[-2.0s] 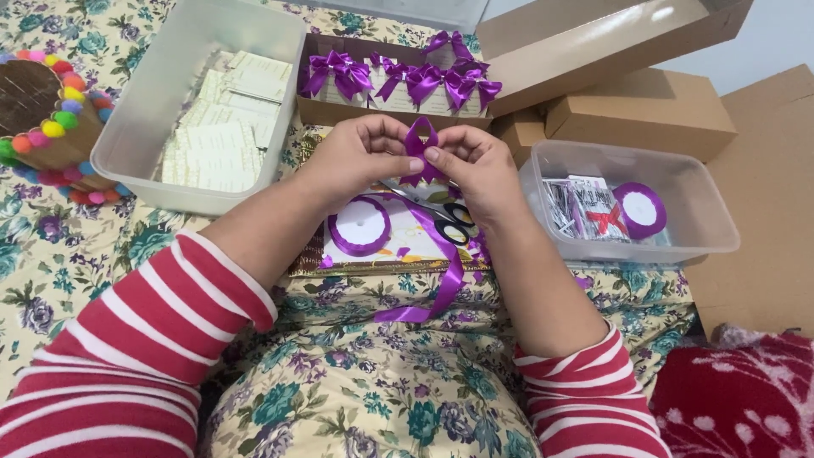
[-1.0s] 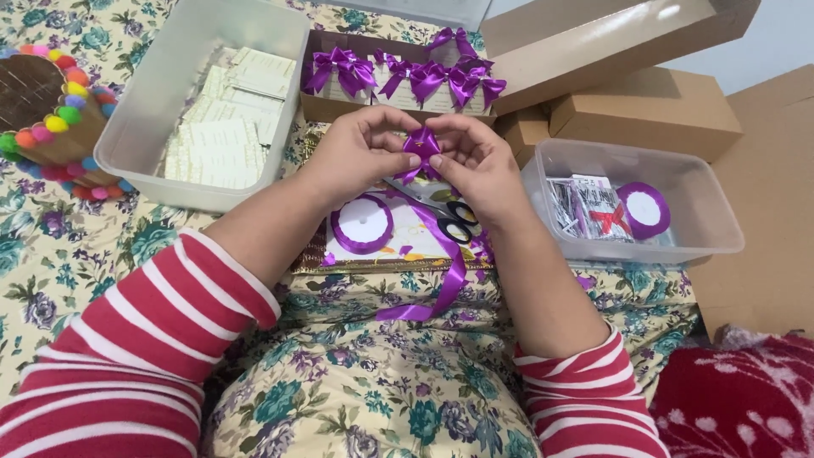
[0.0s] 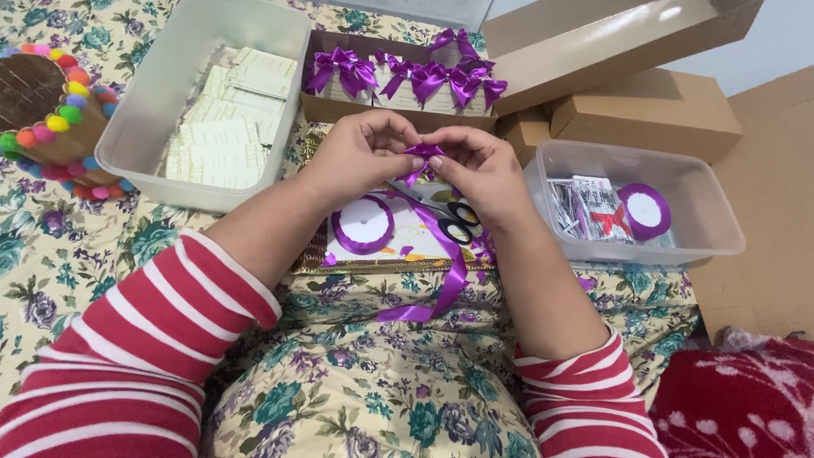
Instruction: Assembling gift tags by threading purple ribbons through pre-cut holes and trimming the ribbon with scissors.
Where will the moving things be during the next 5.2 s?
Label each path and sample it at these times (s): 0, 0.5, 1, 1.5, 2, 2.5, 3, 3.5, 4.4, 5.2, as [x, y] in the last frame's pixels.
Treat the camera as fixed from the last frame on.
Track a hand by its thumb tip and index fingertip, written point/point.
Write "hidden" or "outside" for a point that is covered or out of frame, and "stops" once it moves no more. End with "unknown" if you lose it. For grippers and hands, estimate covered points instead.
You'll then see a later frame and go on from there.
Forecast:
silver twist tie: hidden hidden hidden hidden hidden hidden hidden [577, 183] [486, 151] [421, 147]
right hand: [424, 161]/[425, 133] [430, 158]/[440, 118] [430, 159]/[433, 136] [432, 158]/[435, 133] [424, 175]/[429, 131] [577, 152]/[563, 138] [572, 212]/[558, 214] [583, 186]/[582, 187] [488, 164]/[494, 139] [425, 175]/[430, 157]

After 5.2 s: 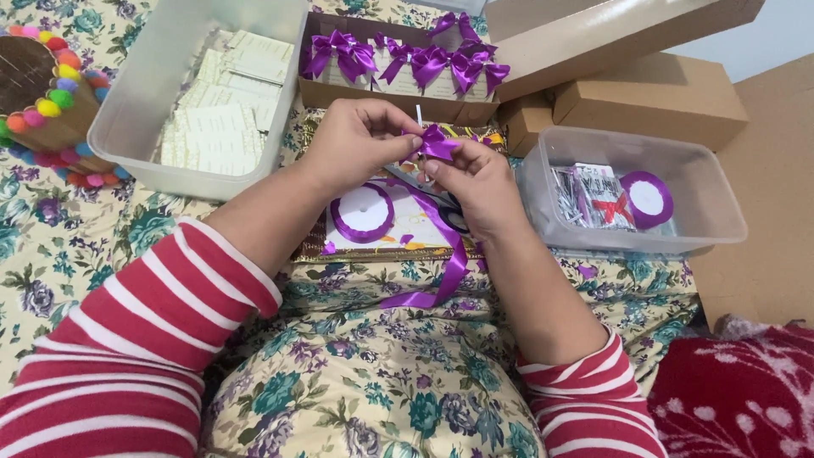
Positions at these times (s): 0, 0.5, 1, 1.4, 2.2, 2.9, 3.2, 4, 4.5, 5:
small purple ribbon bow: [432, 144] [425, 163] [420, 157] [420, 155] [428, 157] [430, 155] [428, 153] [429, 155] stops
silver twist tie: [421, 134] [419, 179] [424, 174] [422, 178] [423, 161] [425, 157] [427, 160] [429, 163] [429, 154] [424, 153]
left hand: [414, 149]/[423, 135] [421, 165]/[424, 153] [420, 156]/[420, 146] [421, 156]/[422, 145] [423, 156]/[423, 140] [421, 158]/[422, 142] [425, 167]/[424, 148] [421, 166]/[425, 149] [422, 142]/[429, 114] [419, 156]/[423, 103]

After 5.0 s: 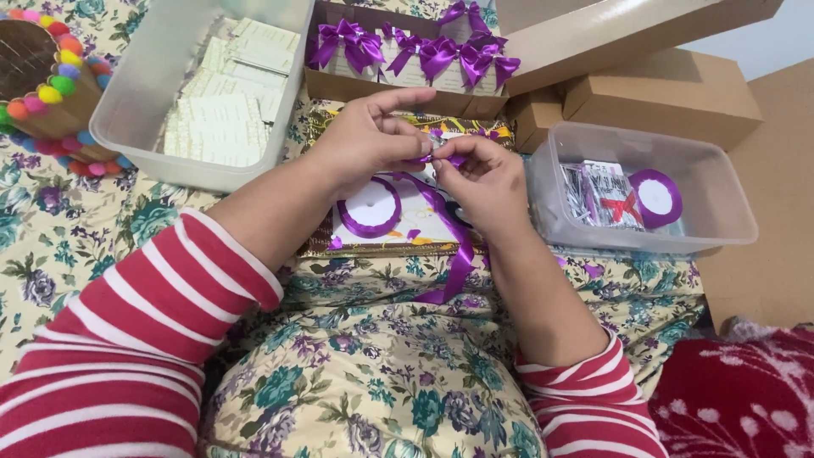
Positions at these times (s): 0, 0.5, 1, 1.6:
silver twist tie: [432, 148] [435, 149] [434, 165] [433, 156]
left hand: [427, 151]/[432, 97] [435, 151]/[439, 101] [432, 165]/[452, 95] [433, 159]/[436, 69]

